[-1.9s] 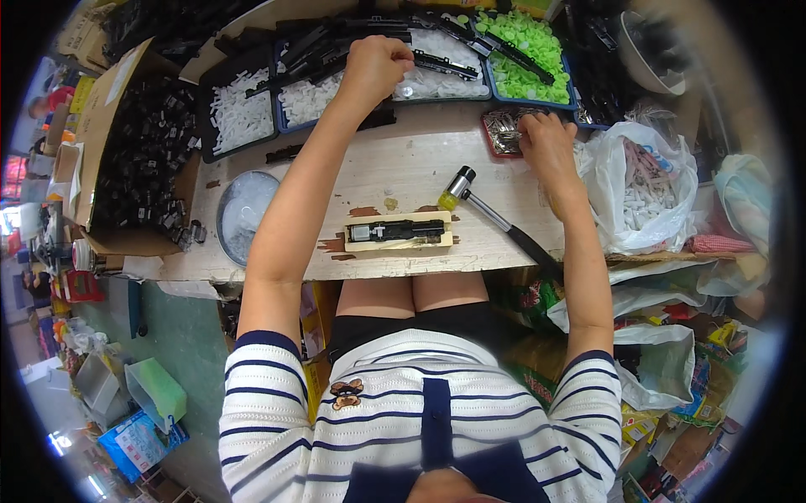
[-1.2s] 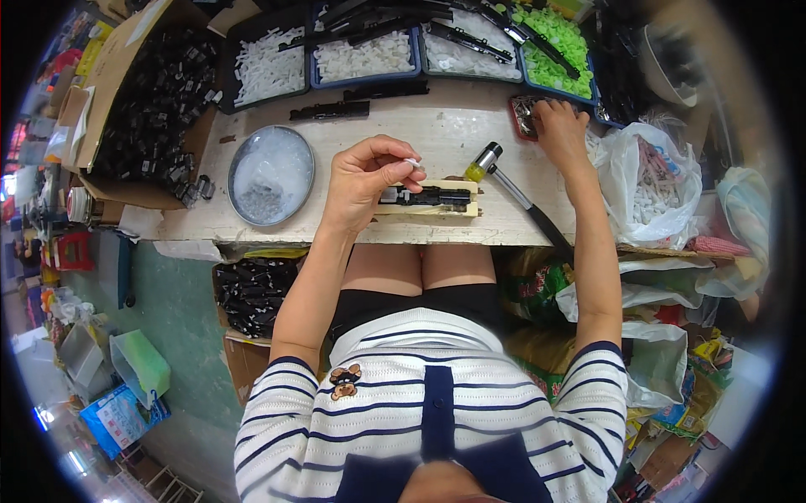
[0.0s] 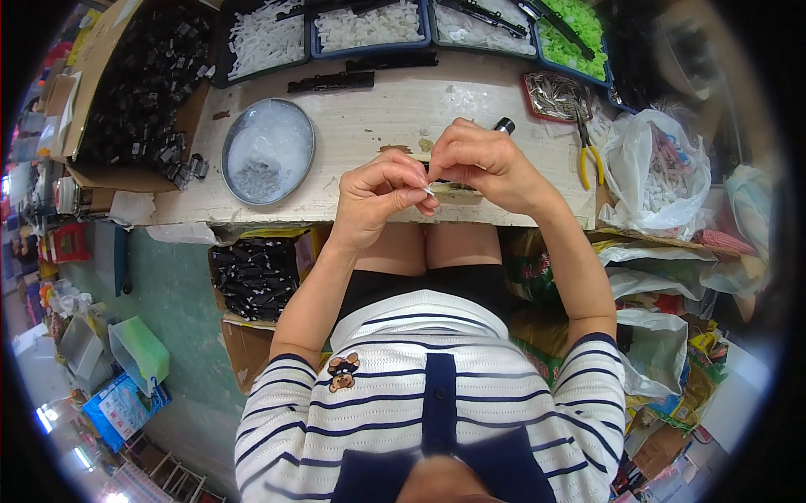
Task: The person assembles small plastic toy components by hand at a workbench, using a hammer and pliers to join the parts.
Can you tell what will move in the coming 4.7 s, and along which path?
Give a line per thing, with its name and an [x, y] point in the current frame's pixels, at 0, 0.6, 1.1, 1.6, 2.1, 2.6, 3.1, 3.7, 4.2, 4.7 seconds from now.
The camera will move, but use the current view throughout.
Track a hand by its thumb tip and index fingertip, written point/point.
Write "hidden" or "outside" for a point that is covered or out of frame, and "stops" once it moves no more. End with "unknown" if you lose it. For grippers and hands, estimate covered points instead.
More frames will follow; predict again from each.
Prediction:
small white plastic gear: [427, 190] [422, 175] [417, 173] hidden hidden hidden hidden hidden hidden hidden
small green plastic gear: hidden hidden hidden hidden hidden hidden [542, 27] [454, 146] [444, 155] [447, 171]
thin metal axle pin: hidden hidden hidden hidden hidden hidden hidden [465, 142] [452, 150] [447, 167]
left hand: [421, 193]/[422, 187] [413, 175]/[417, 167] [419, 188]/[420, 162] [423, 184]/[423, 165] [545, 58]/[542, 51] [539, 48]/[541, 48] [540, 22]/[544, 19] [441, 143]/[454, 131] [432, 152]/[445, 141] [440, 177]/[443, 148]
right hand: [441, 176]/[436, 173] [438, 180]/[435, 169] [442, 182]/[436, 171] [470, 171]/[460, 159] [553, 107]/[555, 99] [558, 107]/[548, 98] [560, 106]/[555, 98] [479, 146]/[477, 140] [462, 150]/[462, 144] [453, 163]/[449, 156]

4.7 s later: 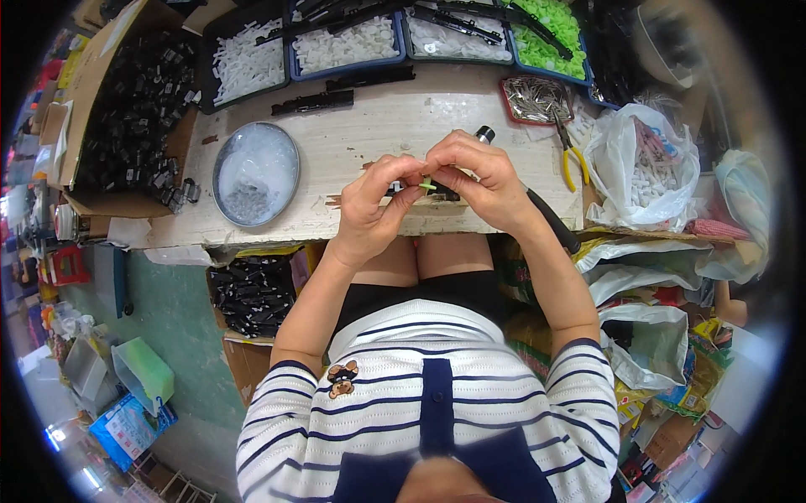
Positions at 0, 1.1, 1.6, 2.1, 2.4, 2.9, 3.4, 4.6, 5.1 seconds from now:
left hand: [421, 191]/[421, 163] [395, 195]/[392, 172] [406, 197]/[404, 188] [408, 195]/[406, 187] [410, 193]/[410, 182] [411, 198]/[414, 178] [267, 73]/[263, 69] [235, 195]/[233, 186] [231, 193]/[230, 186]
right hand: [432, 177]/[428, 170] [434, 191]/[436, 186] [430, 189]/[432, 186] [436, 178]/[438, 176] [604, 139]/[605, 132] [638, 184]/[646, 171] [638, 178]/[639, 167] [632, 156]/[629, 149] [625, 162]/[621, 150]

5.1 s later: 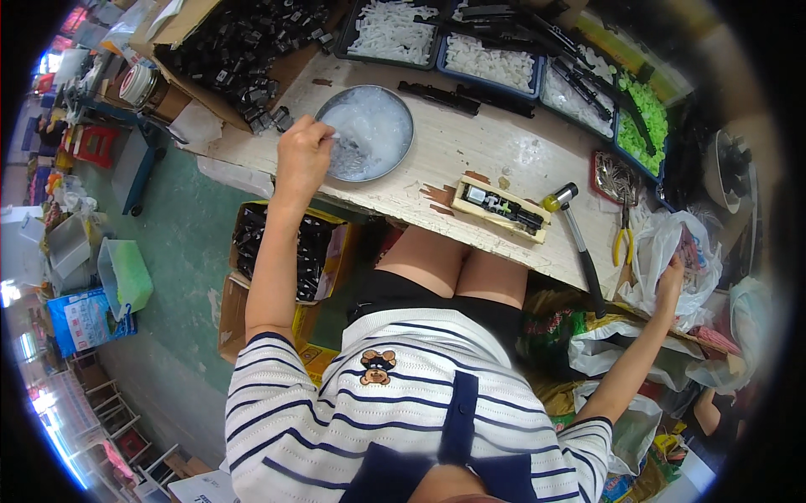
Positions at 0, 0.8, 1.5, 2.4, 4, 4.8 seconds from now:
slim white plastic rod: [334, 136] [471, 154] [523, 189] [508, 198] [514, 208] [516, 215]
white plastic sleeve piece: hidden hidden hidden [514, 202] [527, 215] [528, 224]
left hand: [327, 139]/[330, 131] [440, 144]/[442, 136] [499, 179]/[505, 174] [494, 186]/[500, 185] [495, 214]/[498, 210] [491, 220]/[495, 215]
right hand: [659, 259]/[660, 248] [654, 262]/[659, 257] [607, 228]/[614, 205] [528, 218]/[524, 198] [542, 228]/[540, 215] [638, 111]/[638, 105]

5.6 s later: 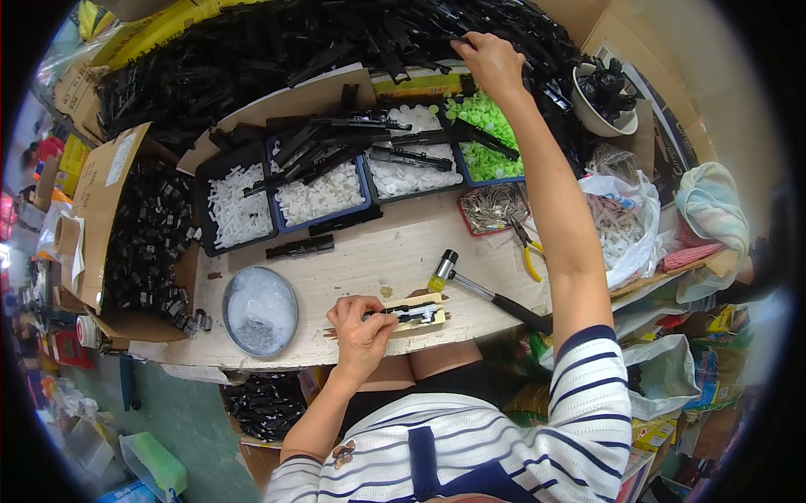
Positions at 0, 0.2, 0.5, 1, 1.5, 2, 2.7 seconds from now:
long black plastic casing half: [451, 34] [484, 31] [429, 235] [399, 290] [373, 316] [374, 316] [397, 312]
left hand: [393, 325]/[393, 320] [393, 330]/[393, 326] [387, 309]/[371, 288] [382, 324]/[383, 311] [361, 332]/[349, 306] [366, 329]/[362, 310] [356, 330]/[387, 313]
right hand: [451, 45]/[464, 42] [499, 42]/[499, 34] [465, 209]/[459, 204] [405, 317]/[396, 287] [391, 322]/[380, 303] [390, 323]/[377, 305] [482, 282]/[481, 270]

